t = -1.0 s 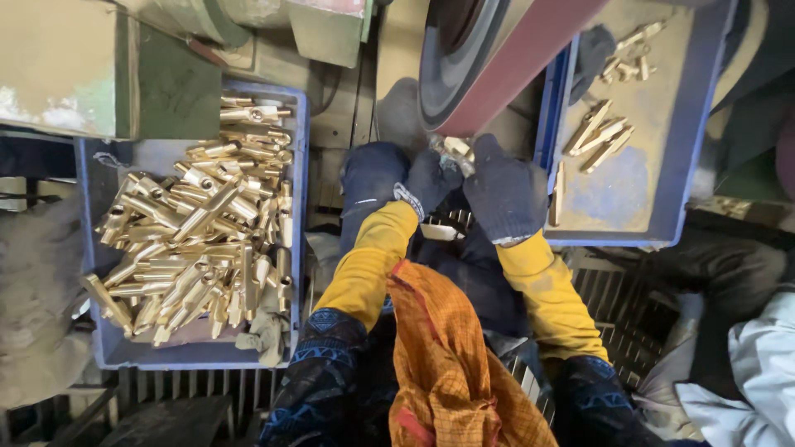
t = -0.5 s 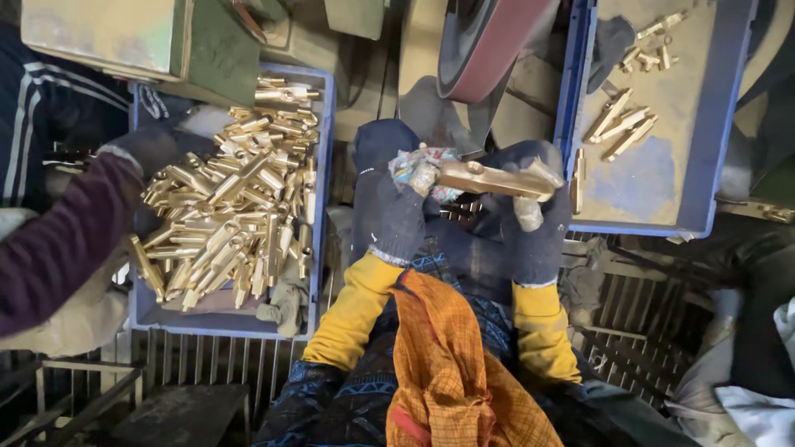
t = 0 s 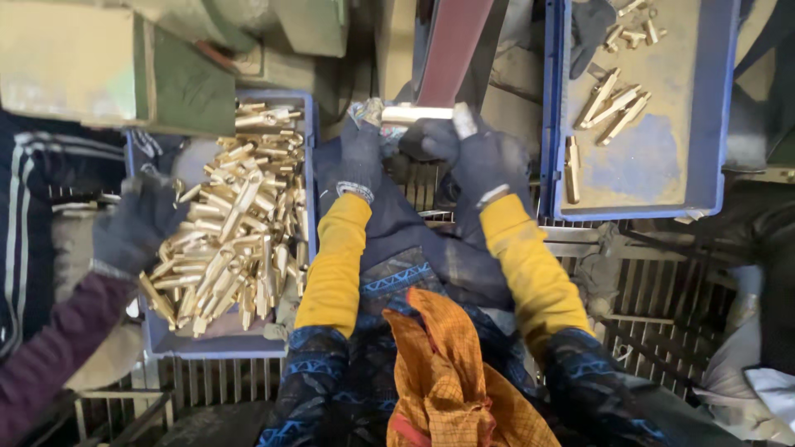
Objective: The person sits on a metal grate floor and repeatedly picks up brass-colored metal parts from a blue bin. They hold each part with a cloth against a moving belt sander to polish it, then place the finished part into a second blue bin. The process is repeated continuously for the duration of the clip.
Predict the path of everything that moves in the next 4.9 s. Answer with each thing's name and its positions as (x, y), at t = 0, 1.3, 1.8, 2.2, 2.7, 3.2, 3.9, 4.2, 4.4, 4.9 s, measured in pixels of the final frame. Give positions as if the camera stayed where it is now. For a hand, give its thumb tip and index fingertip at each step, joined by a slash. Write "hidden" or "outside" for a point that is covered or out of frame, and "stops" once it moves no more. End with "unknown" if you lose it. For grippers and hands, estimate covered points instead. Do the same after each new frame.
brass part: (417, 113) (508, 182) (485, 131) (473, 122) (476, 120) (471, 123) (394, 200) hidden hidden hidden
brass part: (573, 170) (573, 170) (573, 170) (573, 170) (573, 170) (573, 170) (573, 170) (574, 170) (551, 174) (615, 191)
patterned cloth rag: (368, 115) (458, 160) (452, 134) (433, 128) (435, 127) (435, 129) (346, 199) (347, 218) (348, 230) (349, 256)
left hand: (375, 106)/(383, 103) (467, 183)/(463, 150) (455, 131)/(451, 121) (438, 125)/(437, 118) (439, 128)/(439, 116) (442, 126)/(445, 121) (361, 208)/(351, 188) (257, 282)/(227, 278) (239, 312)/(227, 314) (360, 266)/(361, 243)
right hand: (464, 110)/(445, 108) (541, 200)/(542, 169) (509, 133)/(508, 128) (500, 135)/(512, 118) (494, 121)/(499, 112) (489, 128)/(498, 117) (501, 209)/(512, 183) (562, 174)/(578, 167) (534, 177)/(546, 170) (611, 191)/(623, 171)

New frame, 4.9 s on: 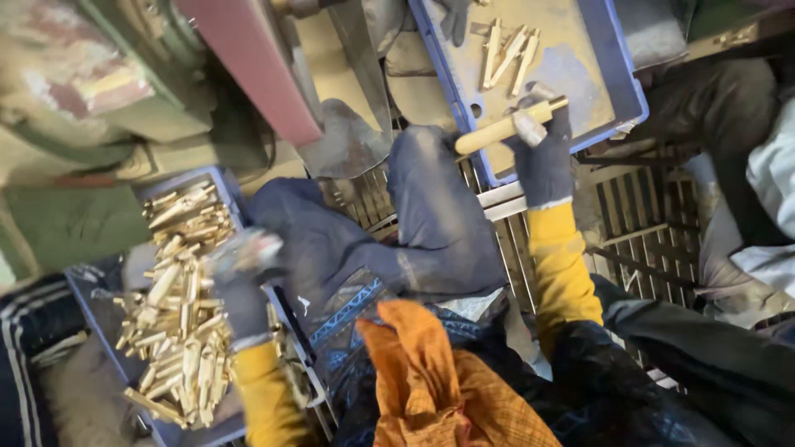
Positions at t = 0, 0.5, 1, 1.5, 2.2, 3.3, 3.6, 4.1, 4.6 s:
brass part: (507, 128) (353, 155) (340, 80) (331, 79) (339, 101) (384, 123) (374, 132) (346, 126) (370, 91)
patterned cloth rag: (246, 253) (300, 161) (298, 107) (305, 100) (300, 114) (352, 90) (269, 87) (314, 148) (345, 107)
left hand: (264, 260)/(255, 237) (331, 174)/(325, 155) (308, 112)/(306, 95) (321, 99)/(312, 86) (315, 109)/(305, 99) (348, 92)/(359, 81) (276, 90)/(276, 70) (330, 155)/(323, 131) (348, 106)/(343, 93)
right hand: (519, 124)/(534, 95) (370, 165)/(383, 115) (354, 89)/(356, 71) (355, 82)/(366, 70) (363, 101)/(365, 78) (381, 152)/(416, 116) (384, 91)/(360, 89) (384, 100)/(373, 89) (403, 67)/(411, 60)

